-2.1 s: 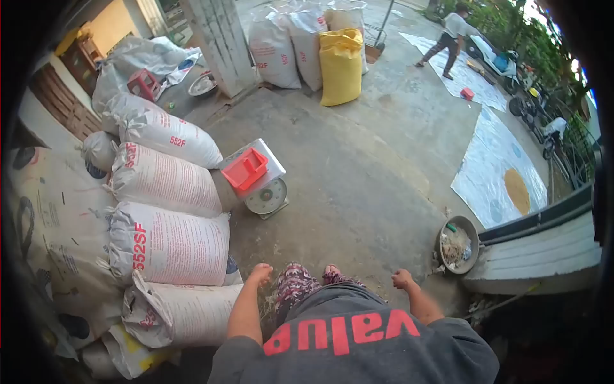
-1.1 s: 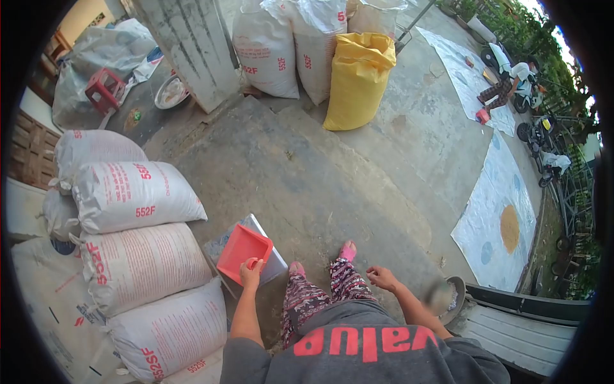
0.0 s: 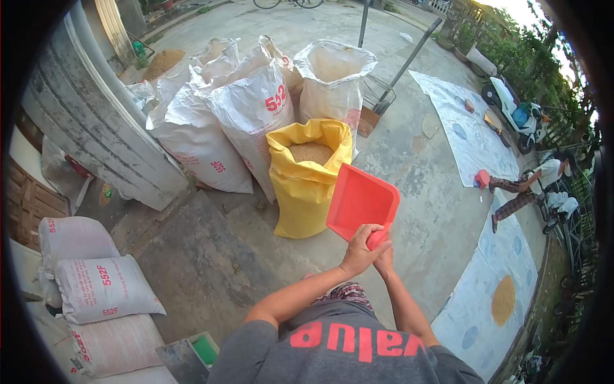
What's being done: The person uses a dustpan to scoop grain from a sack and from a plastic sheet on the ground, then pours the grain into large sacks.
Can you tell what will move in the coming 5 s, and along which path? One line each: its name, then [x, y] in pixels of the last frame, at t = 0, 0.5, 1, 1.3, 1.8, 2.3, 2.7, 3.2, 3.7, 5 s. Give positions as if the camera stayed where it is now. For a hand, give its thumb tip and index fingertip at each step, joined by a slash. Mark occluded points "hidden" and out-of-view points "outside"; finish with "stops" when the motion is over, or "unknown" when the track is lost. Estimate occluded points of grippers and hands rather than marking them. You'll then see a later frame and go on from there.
red plastic dustpan: [363, 204] [348, 121] [327, 117] [332, 125] [333, 130] [334, 133] [333, 140] [329, 141] [331, 141] [326, 140]
left hand: [383, 237]/[376, 225] [352, 179]/[345, 176] [328, 159]/[316, 159] [326, 181]/[326, 182] [304, 163]/[291, 173] [296, 157]/[289, 171] [301, 156]/[292, 169] [296, 153]/[288, 166] [292, 148]/[284, 154] [326, 173]/[312, 175]
right hand: [369, 237]/[384, 221] [362, 146]/[369, 124] [351, 133]/[343, 117] [356, 140]/[348, 124] [353, 144]/[348, 133] [358, 144]/[353, 135] [355, 153]/[351, 147] [350, 152]/[347, 146] [350, 152]/[347, 146] [338, 155]/[333, 157]

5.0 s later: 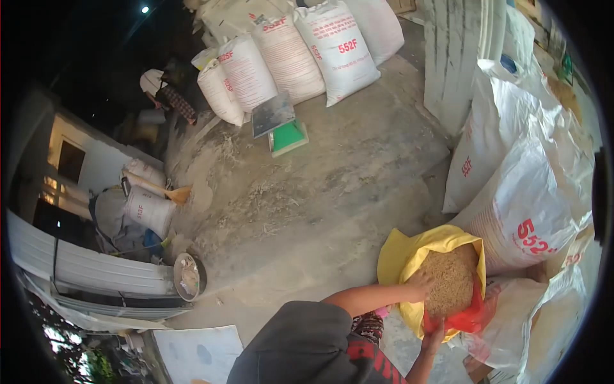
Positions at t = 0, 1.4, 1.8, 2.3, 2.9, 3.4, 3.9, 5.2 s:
red plastic dustpan: [462, 305] [443, 310] [439, 309] [444, 303] [497, 254] [554, 143] [543, 123] [558, 207]
left hand: [428, 297]/[432, 279] [323, 209]/[328, 202] [389, 149]/[392, 148] [404, 103]/[403, 104] [513, 93]/[512, 84] [508, 108]/[519, 115] [496, 81]/[508, 75] [520, 85]/[526, 87]
right hand: [442, 318]/[444, 312] [422, 332]/[426, 331] [417, 322]/[420, 322] [416, 302]/[416, 301] [488, 234]/[486, 241] [564, 122]/[563, 128] [555, 101]/[555, 107] [552, 177]/[555, 187]

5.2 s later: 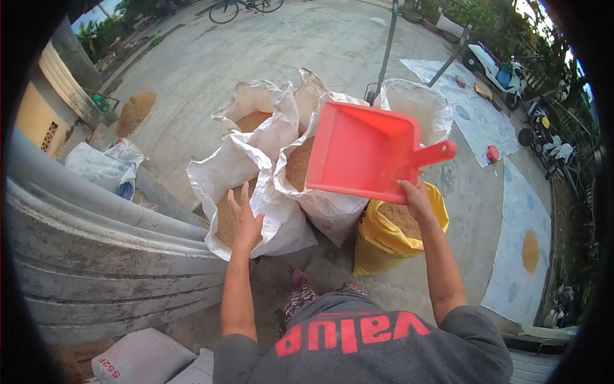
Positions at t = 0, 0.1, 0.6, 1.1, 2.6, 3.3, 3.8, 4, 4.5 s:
red plastic dustpan: [363, 152] [396, 175] [409, 220] stops
left hand: [261, 209]/[256, 198] [271, 198]/[266, 189] [407, 219]/[396, 228] [444, 220]/[446, 225] [489, 366]/[490, 369] [483, 329]/[490, 324] [486, 351]/[486, 342] [489, 305]/[474, 312] [451, 211]/[460, 213]
right hand: [399, 182]/[397, 175] [428, 206]/[427, 197] [421, 239]/[421, 237] [440, 236]/[443, 226] [536, 317]/[525, 315] [525, 307]/[515, 308] [518, 309]/[511, 307] [512, 294]/[517, 291] [462, 252]/[473, 237]

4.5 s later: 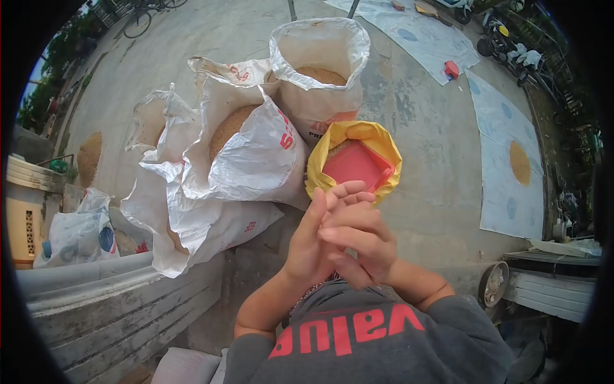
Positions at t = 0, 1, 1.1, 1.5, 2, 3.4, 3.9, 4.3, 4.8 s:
red plastic dustpan: [357, 167] [360, 164] [364, 161] [369, 141] [380, 146] [377, 161] stops
left hand: [308, 195]/[349, 182] [340, 200]/[336, 204] [342, 191]/[337, 200] [349, 178]/[330, 195] [323, 189]/[322, 190] [334, 152]/[322, 157] [326, 154]/[319, 153] [327, 157]/[317, 156] [346, 162]/[336, 166]
right hand: [342, 256]/[349, 235] [369, 175]/[367, 175] [375, 175]/[374, 170] [388, 145]/[385, 135] [402, 152]/[401, 137] [387, 182]/[389, 172] [387, 183]/[393, 172] [386, 182]/[391, 170] [386, 186]/[386, 171]

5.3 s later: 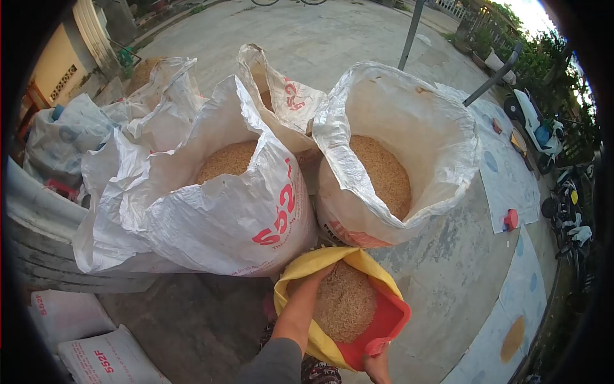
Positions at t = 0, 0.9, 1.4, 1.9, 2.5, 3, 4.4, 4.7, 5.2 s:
red plastic dustpan: [376, 324] [373, 323] [369, 322] [369, 321] [369, 323] [368, 321] [378, 317] [370, 310] [373, 308]
left hand: [343, 269]/[334, 259] [358, 277]/[350, 265] [338, 267]/[332, 254] [344, 281]/[337, 270] [356, 270]/[343, 256] [361, 267]/[357, 256] [359, 295]/[343, 286] [344, 263]/[342, 253] [309, 330]/[305, 307]
right hand: [371, 346]/[372, 344] [365, 353]/[375, 344] [369, 351]/[380, 337] [371, 354]/[382, 342] [370, 353]/[378, 352] [365, 353]/[378, 342] [383, 341]/[382, 332] [385, 336]/[384, 329] [392, 333]/[390, 326]

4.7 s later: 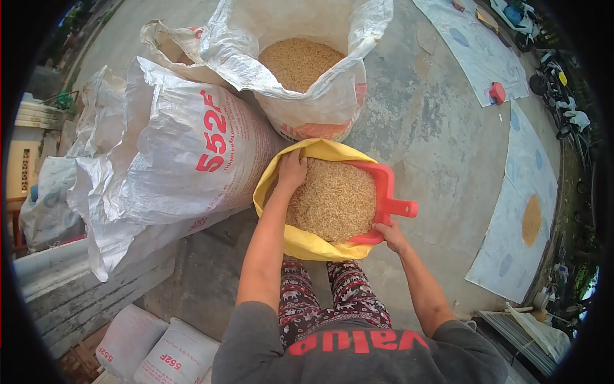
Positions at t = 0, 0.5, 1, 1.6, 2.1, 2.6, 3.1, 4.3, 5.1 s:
red plastic dustpan: [351, 202] [351, 199] [349, 215] [355, 234] [301, 249] [107, 227] [70, 223] [68, 208] [334, 264]
left hand: [303, 161]/[299, 152] [293, 238]/[281, 216] [287, 237]/[272, 217] [251, 257]/[237, 241] [181, 266]/[182, 258] [89, 260]/[84, 254] [95, 263]/[83, 253] [118, 254]/[112, 239] [129, 279]/[109, 264]
right hand: [375, 225]/[373, 218] [381, 221]/[377, 214] [379, 244]/[376, 235] [377, 276]/[376, 265] [347, 296]/[345, 277] [135, 267]/[134, 247] [70, 216]/[73, 214] [76, 209]/[78, 196] [364, 319]/[376, 295]

